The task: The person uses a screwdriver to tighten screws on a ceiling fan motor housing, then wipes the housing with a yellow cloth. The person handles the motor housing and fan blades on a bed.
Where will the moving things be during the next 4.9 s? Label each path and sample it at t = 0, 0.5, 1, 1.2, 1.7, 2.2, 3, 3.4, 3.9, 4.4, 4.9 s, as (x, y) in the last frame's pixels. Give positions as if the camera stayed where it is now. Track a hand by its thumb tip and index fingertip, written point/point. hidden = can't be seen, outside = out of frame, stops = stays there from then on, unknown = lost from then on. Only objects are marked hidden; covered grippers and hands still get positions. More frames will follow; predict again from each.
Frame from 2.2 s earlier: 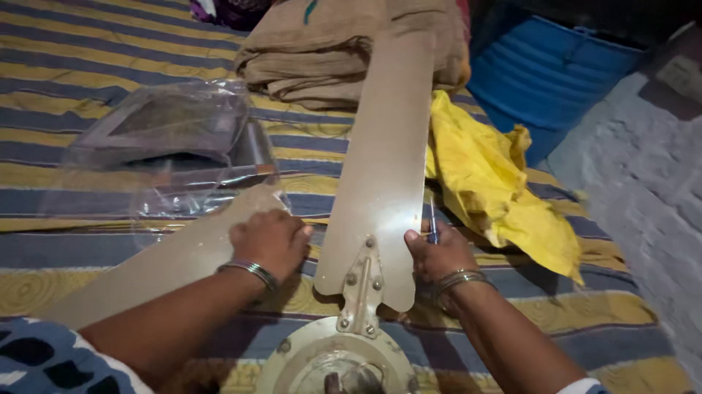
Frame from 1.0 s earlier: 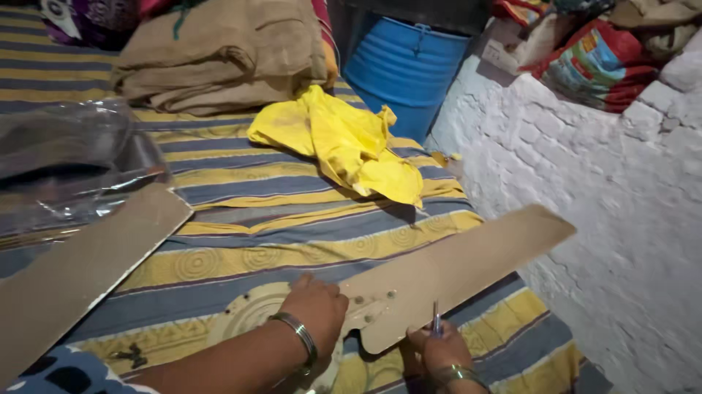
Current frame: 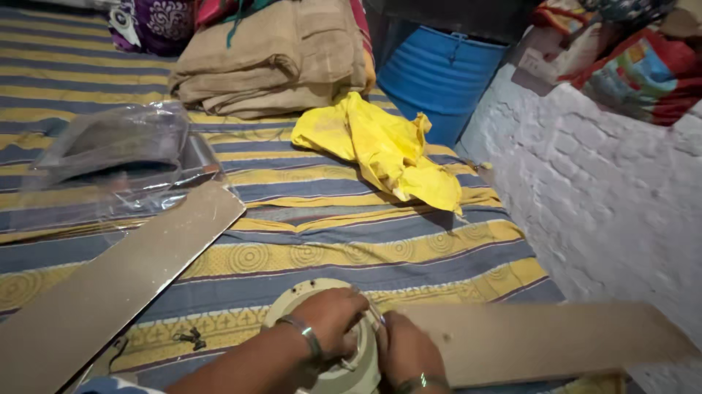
beige fan blade: (537, 341) outside stops
small blue-handled screwdriver: (377, 315) (403, 327) hidden hidden hidden hidden hidden hidden hidden hidden hidden
left hand: (351, 341)/(360, 317) (340, 343)/(348, 321) (340, 333)/(349, 320) (342, 334)/(350, 321) (337, 335)/(351, 321) (333, 338)/(348, 324) (328, 349)/(350, 330) (340, 340)/(354, 327) (311, 361)/(350, 331) (326, 349)/(350, 330) (323, 346)/(352, 325)
right hand: (379, 327)/(386, 328) (401, 331)/(408, 322) (401, 338)/(402, 334) (404, 334)/(399, 330) (403, 325)/(405, 328) (405, 329)/(415, 335) (410, 345)/(410, 332) (415, 343)/(405, 331) (405, 338)/(406, 325) (393, 343)/(391, 331) (402, 334)/(409, 331)

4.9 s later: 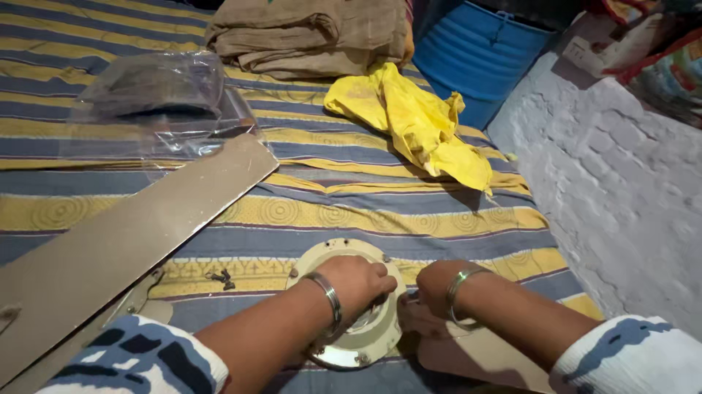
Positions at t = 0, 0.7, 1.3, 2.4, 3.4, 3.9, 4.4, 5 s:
left hand: (354, 306)/(384, 290) (352, 309)/(380, 290) (356, 305)/(386, 287) (344, 313)/(380, 290) (352, 308)/(379, 291) (331, 321)/(381, 289) (360, 304)/(380, 290) (356, 304)/(379, 288)
right hand: (429, 304)/(435, 302) (431, 322)/(429, 296) (430, 303)/(434, 288) (434, 293)/(434, 284) (431, 292)/(433, 290) (438, 306)/(436, 307) (419, 287)/(431, 303) (421, 309)/(414, 302)

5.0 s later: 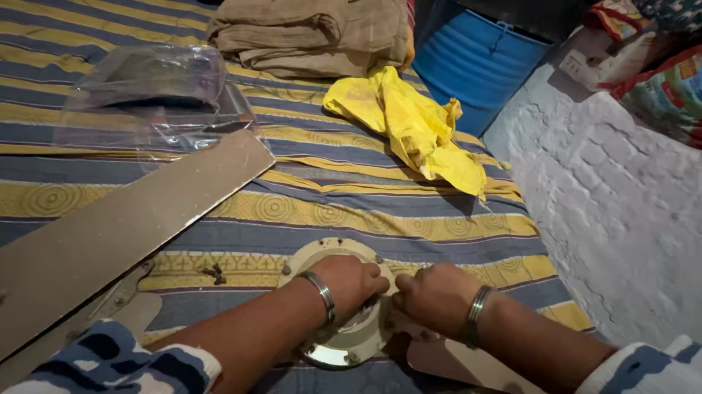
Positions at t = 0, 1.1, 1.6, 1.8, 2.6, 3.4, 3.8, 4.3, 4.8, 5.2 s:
left hand: (353, 307)/(376, 291) (346, 308)/(378, 290) (346, 307)/(378, 290) (354, 303)/(377, 290) (334, 314)/(374, 292) stops
right hand: (418, 314)/(411, 307) (436, 311)/(419, 295) (422, 302)/(414, 295) (411, 306)/(411, 297) (428, 304)/(424, 296) (430, 309)/(421, 303) (428, 309)/(423, 297) (430, 308)/(424, 299) (427, 301)/(426, 301) (425, 301)/(425, 301)

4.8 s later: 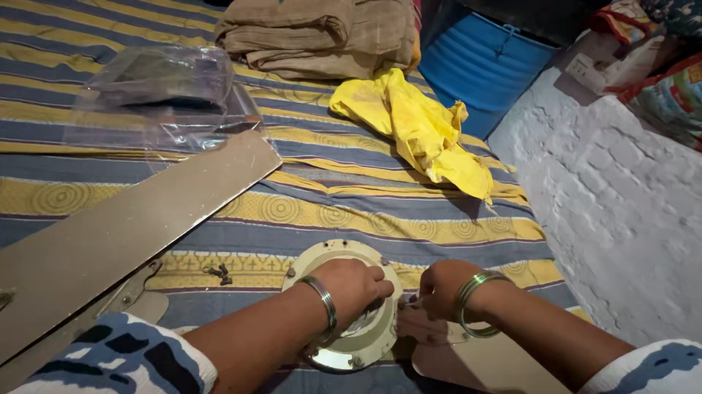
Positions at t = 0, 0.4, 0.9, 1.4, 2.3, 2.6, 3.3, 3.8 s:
left hand: (343, 314)/(381, 295) (339, 314)/(381, 295) (344, 313)/(380, 296) (340, 316)/(382, 294) (332, 320)/(374, 298) (337, 315)/(378, 295) (345, 313)/(382, 294) (356, 306)/(378, 295)
right hand: (431, 305)/(430, 305) (429, 305)/(429, 306) (430, 301)/(431, 301) (428, 302)/(429, 302) (431, 309)/(440, 303) (448, 319)/(425, 300) (422, 308)/(427, 301) (416, 310)/(415, 300)

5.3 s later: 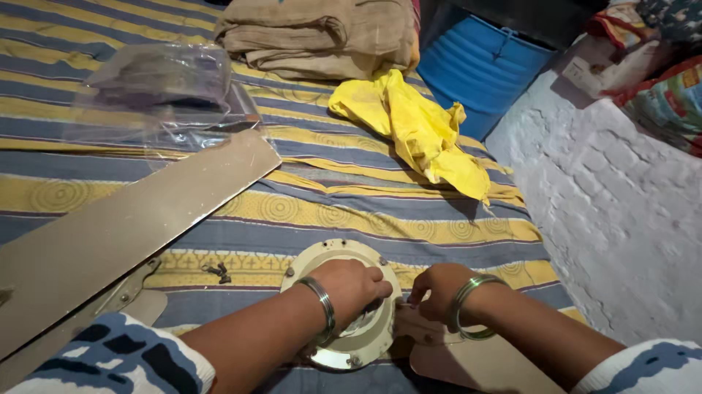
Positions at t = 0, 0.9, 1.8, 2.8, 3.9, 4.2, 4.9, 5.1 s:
right hand: (421, 310)/(412, 304) (426, 309)/(435, 312) (435, 319)/(434, 307) (430, 322)/(425, 307) (431, 309)/(427, 302) (432, 306)/(426, 299) (424, 299)/(437, 308) (422, 309)/(439, 307)

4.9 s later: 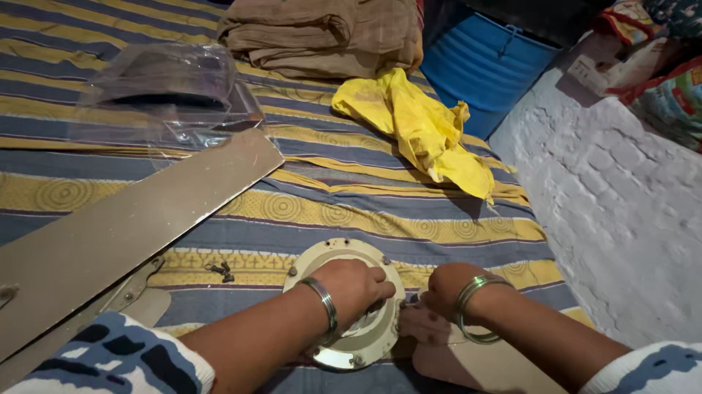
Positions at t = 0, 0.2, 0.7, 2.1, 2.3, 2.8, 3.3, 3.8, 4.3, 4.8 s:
small blue-handled screwdriver: (414, 299) (413, 298) (412, 299) hidden hidden (426, 280) (404, 289) (396, 285) (406, 290) (410, 298)
right hand: (427, 299)/(440, 308) (425, 309)/(441, 307) (445, 319)/(444, 318) (412, 319)/(414, 312) (410, 325)/(409, 310) (418, 290)/(432, 285) (394, 298)/(417, 305) (399, 305)/(412, 304) stops

